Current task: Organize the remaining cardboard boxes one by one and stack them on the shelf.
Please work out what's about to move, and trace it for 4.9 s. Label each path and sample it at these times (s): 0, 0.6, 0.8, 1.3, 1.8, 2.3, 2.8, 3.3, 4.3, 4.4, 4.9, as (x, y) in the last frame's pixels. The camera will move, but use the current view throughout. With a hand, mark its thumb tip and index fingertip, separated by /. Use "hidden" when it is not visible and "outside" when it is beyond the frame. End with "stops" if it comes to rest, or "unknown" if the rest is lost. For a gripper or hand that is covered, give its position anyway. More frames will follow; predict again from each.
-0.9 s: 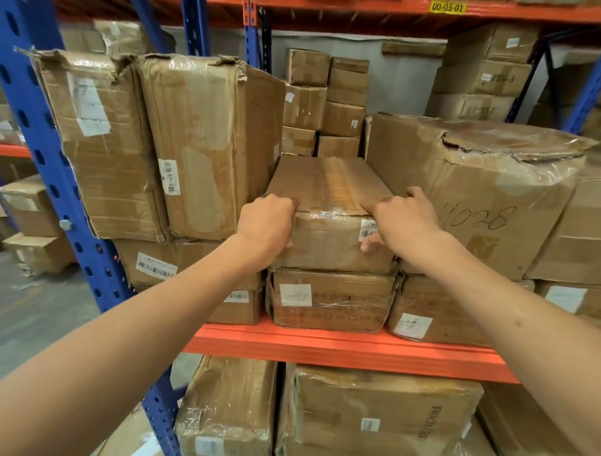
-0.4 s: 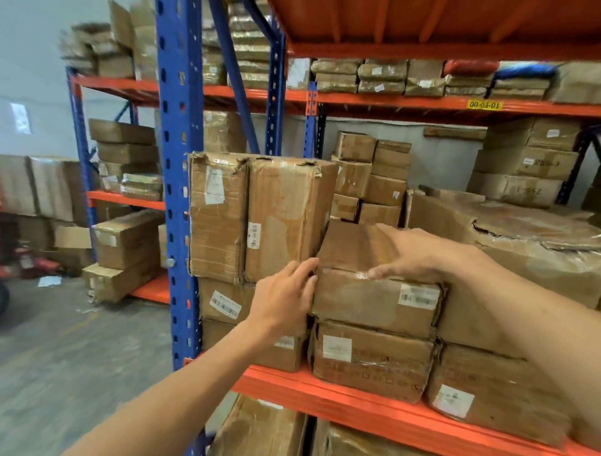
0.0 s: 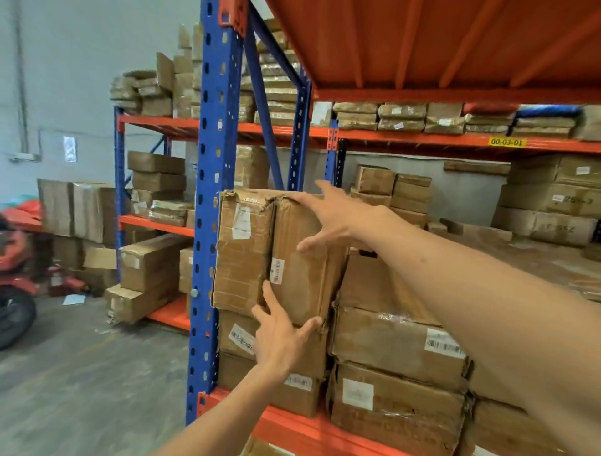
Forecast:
cardboard box with wide tape and small barcode label: (305, 259) (342, 259) (361, 273) (404, 287) (409, 283) (405, 281) (400, 281) stops
worn cardboard box with torn white label: (244, 250) (244, 250) (244, 250) (244, 250) (244, 250) (244, 250) (244, 250) (245, 255) (271, 257) (268, 259) (280, 238)
left hand: (323, 316)/(264, 279) (349, 306)/(289, 261) (351, 302)/(317, 249) (397, 299)/(379, 254) (397, 293)/(379, 248) (349, 311)/(326, 243) (255, 292)/(197, 248) (257, 286)/(215, 241) (240, 281)/(234, 246) (240, 283)/(234, 249) (245, 248)/(239, 217)
right hand: (297, 249)/(290, 189) (347, 256)/(345, 189) (384, 286)/(401, 247) (437, 302)/(464, 275) (445, 282)/(467, 264) (448, 284)/(457, 252) (300, 245)/(307, 200) (228, 232)/(216, 190) (279, 251)/(297, 209) (278, 253)/(297, 210) (286, 226)/(314, 190)

